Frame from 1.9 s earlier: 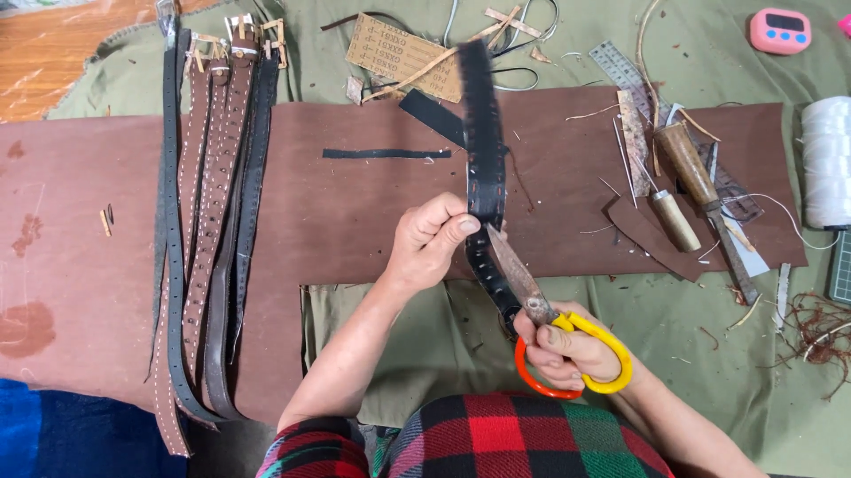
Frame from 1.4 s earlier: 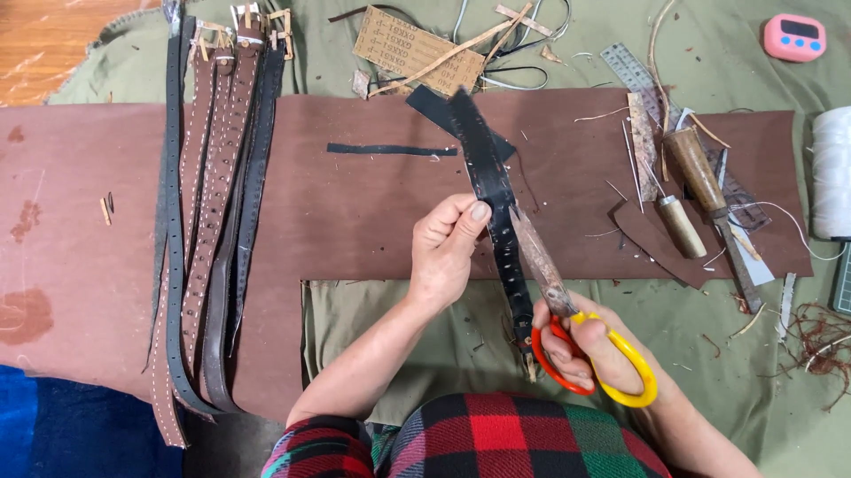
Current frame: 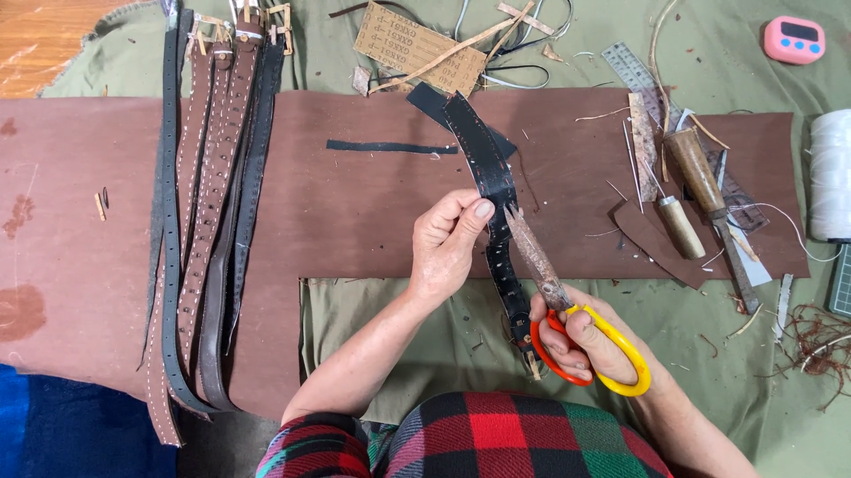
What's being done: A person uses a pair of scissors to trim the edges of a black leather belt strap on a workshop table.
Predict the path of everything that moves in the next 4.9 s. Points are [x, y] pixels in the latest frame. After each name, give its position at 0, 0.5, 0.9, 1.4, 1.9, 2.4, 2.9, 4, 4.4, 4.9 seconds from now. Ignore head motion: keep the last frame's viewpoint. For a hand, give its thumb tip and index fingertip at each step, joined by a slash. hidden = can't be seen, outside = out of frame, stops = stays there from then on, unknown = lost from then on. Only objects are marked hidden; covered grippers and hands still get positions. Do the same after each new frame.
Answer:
scissors with yellow and red handles: [556, 296] [555, 299] [552, 307] [551, 307] [547, 309] [545, 315] [549, 303] [555, 309] [545, 302] [543, 303]
left hand: [485, 207]/[493, 208] [484, 215]/[487, 222] [484, 221]/[485, 236] [481, 225]/[475, 242] [483, 229]/[471, 245] [485, 229]/[471, 240] [486, 215]/[482, 232] [502, 239]/[510, 229] [509, 220]/[514, 200] [499, 231]/[502, 220]
right hand: [578, 318]/[536, 320] [574, 323]/[537, 323] [570, 329]/[533, 330] [561, 327]/[535, 335] [551, 327]/[534, 338] [543, 340]/[537, 346] [552, 325]/[530, 326] [545, 330]/[541, 337] [550, 315]/[526, 325] [544, 323]/[526, 322]

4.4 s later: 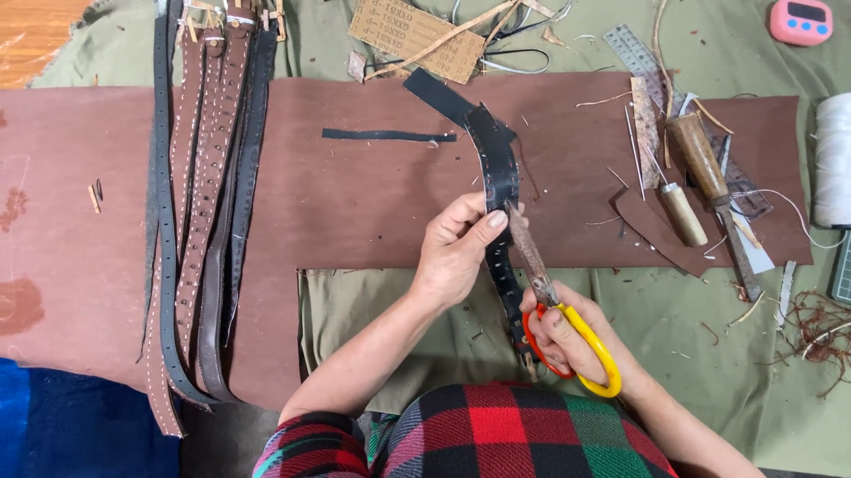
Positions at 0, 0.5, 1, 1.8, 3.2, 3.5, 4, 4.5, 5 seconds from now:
scissors with yellow and red handles: [545, 292] [544, 293] [549, 293] [560, 300] [559, 305] [558, 307] [556, 310] stops
black leather belt strap with buckle: [503, 212] [501, 208] [504, 206] [501, 213] [499, 221] [511, 220] [505, 222] [491, 230] [489, 234]
left hand: [508, 210]/[514, 189] [499, 221]/[502, 210] [501, 222]/[503, 217] [494, 226]/[503, 225] [496, 230]/[505, 232] [507, 233]/[510, 236] [502, 237]/[507, 236] [484, 241]/[490, 246] [482, 245]/[482, 252]
right hand: [550, 306]/[526, 316] [544, 314]/[526, 313] [544, 316]/[531, 316] [563, 318]/[543, 327] [568, 334]/[540, 329] [558, 334]/[536, 325] [542, 334]/[540, 335] [546, 343]/[546, 349] [564, 343]/[541, 343]

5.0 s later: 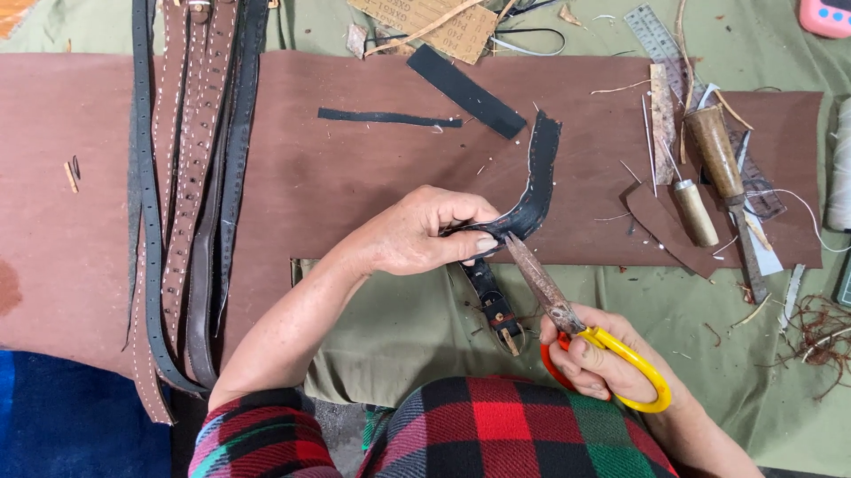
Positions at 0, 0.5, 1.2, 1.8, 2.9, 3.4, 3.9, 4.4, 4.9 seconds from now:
scissors with yellow and red handles: [565, 317] [572, 312] [566, 328] [574, 317] [577, 306] [575, 306] [577, 305] [576, 306] [580, 314]
black leather belt strap with buckle: [499, 231] [504, 224] [495, 240] [511, 228] [513, 212] [512, 212] [511, 210] [514, 211] [508, 225]
left hand: [491, 242]/[490, 249] [502, 235]/[506, 238] [495, 253]/[501, 255] [514, 243]/[511, 243] [511, 225]/[520, 218] [510, 223]/[519, 212] [509, 222]/[521, 208] [509, 223]/[522, 211] [509, 234]/[517, 231]
right hand: [572, 347]/[546, 344] [583, 339]/[550, 337] [568, 357]/[548, 355] [582, 349]/[554, 344] [601, 343]/[552, 328] [598, 338]/[553, 329] [598, 336]/[553, 325] [597, 336]/[552, 329] [604, 345]/[556, 338]

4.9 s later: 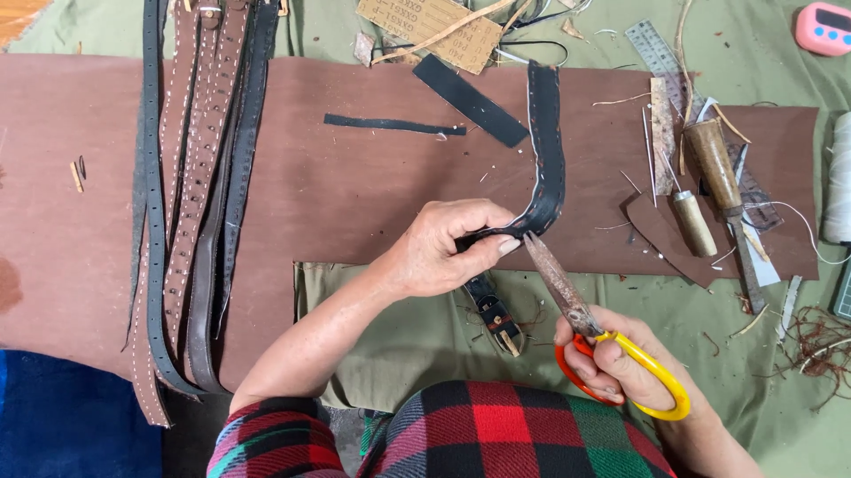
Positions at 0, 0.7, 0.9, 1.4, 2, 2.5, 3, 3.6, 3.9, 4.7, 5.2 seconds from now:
scissors with yellow and red handles: [581, 320] [579, 322] [569, 319] [557, 316] [561, 316] [554, 321] [559, 312] stops
black leather belt strap with buckle: [512, 231] [511, 232] [504, 232] [494, 231] [494, 231] [492, 235] [497, 230] [501, 234] [500, 229] [505, 223] [498, 225]
left hand: [512, 240]/[520, 237] [504, 240]/[514, 240] [500, 238]/[506, 241] [495, 243]/[497, 245] [492, 241]/[506, 230] [488, 240]/[494, 242] [495, 244]/[507, 215] [497, 245]/[503, 230] [499, 242]/[505, 226] [494, 235]/[505, 220] [489, 232]/[500, 217]
right hand: [605, 351]/[557, 344] [599, 355]/[554, 345] [583, 347]/[548, 346] [553, 341]/[543, 344] [576, 344]/[541, 340] [546, 343]/[544, 347] [549, 337]/[546, 337] [574, 341]/[544, 335] [574, 337]/[544, 332] [599, 341]/[545, 336] [592, 343]/[545, 334]

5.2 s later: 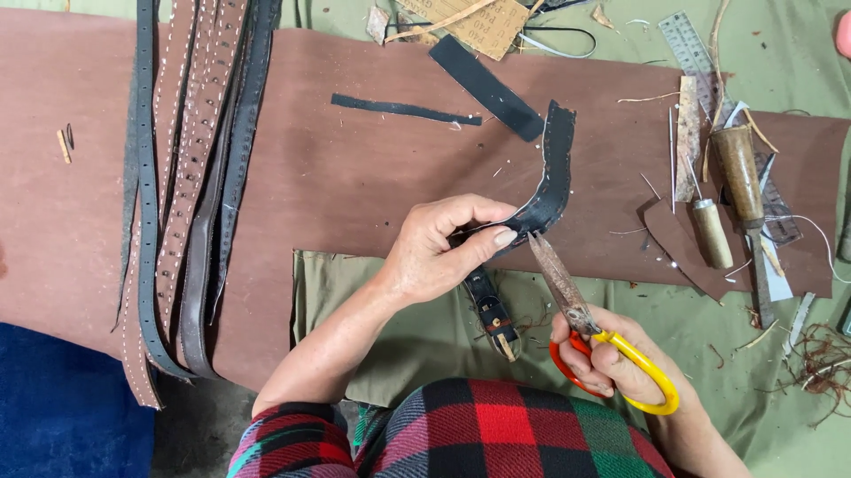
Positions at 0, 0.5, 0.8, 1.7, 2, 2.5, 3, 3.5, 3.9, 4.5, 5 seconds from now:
scissors with yellow and red handles: [580, 319] [578, 314] [581, 315] [583, 306] [583, 309] [581, 300] [580, 300] [580, 301] [577, 302] [572, 307] [568, 304]
left hand: [508, 233]/[521, 217] [512, 232]/[525, 217] [513, 229]/[528, 215] [516, 220]/[533, 215] [511, 212]/[525, 208] [513, 215]/[526, 205] [512, 213]/[523, 205] [511, 211]/[525, 211] [509, 214]/[516, 215] stops
right hand: [610, 356]/[556, 340] [603, 349]/[553, 337] [607, 344]/[555, 338] [601, 336]/[556, 328] [613, 335]/[555, 332] [603, 329]/[554, 323] [599, 326]/[555, 325] [592, 328]/[555, 323] [572, 328]/[557, 323] [560, 331]/[557, 331] [560, 328]/[551, 327]

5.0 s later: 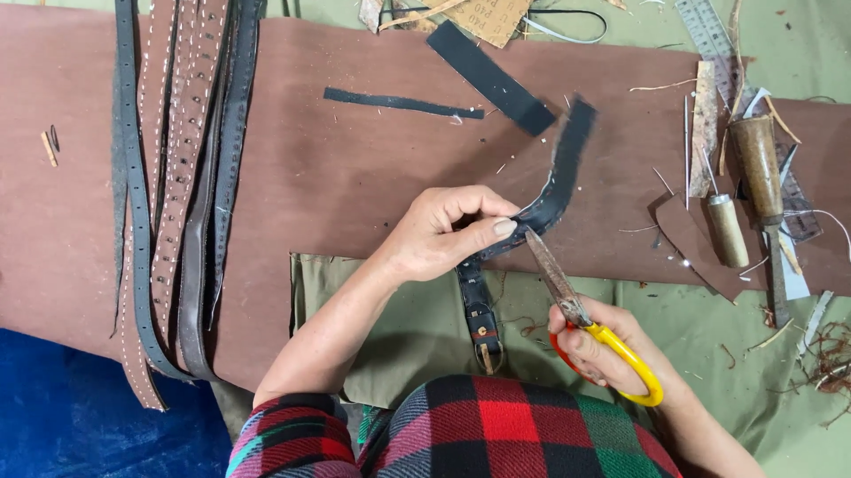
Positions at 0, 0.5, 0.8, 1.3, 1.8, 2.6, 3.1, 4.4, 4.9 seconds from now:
scissors with yellow and red handles: [574, 309] [574, 308] [572, 308] [566, 307] [569, 311] [574, 319] [571, 327] [578, 386] [570, 378]
black leather belt strap with buckle: [520, 227] [520, 231] [519, 230] [518, 229] [517, 237] [502, 249] [501, 225] [492, 256] [494, 253]
left hand: [508, 225]/[522, 224] [511, 228]/[522, 226] [507, 228]/[521, 226] [508, 224]/[520, 225] [507, 236]/[519, 234] [494, 298]/[488, 294] [523, 244]/[541, 240] [502, 290]/[519, 292] [503, 289]/[520, 291]
right hand: [566, 335]/[557, 333] [564, 334]/[556, 330] [559, 336]/[559, 332] [551, 335]/[554, 331] [553, 335]/[556, 335] [556, 331]/[557, 361] [555, 346]/[540, 344] [601, 435]/[547, 397] [572, 412]/[543, 396]

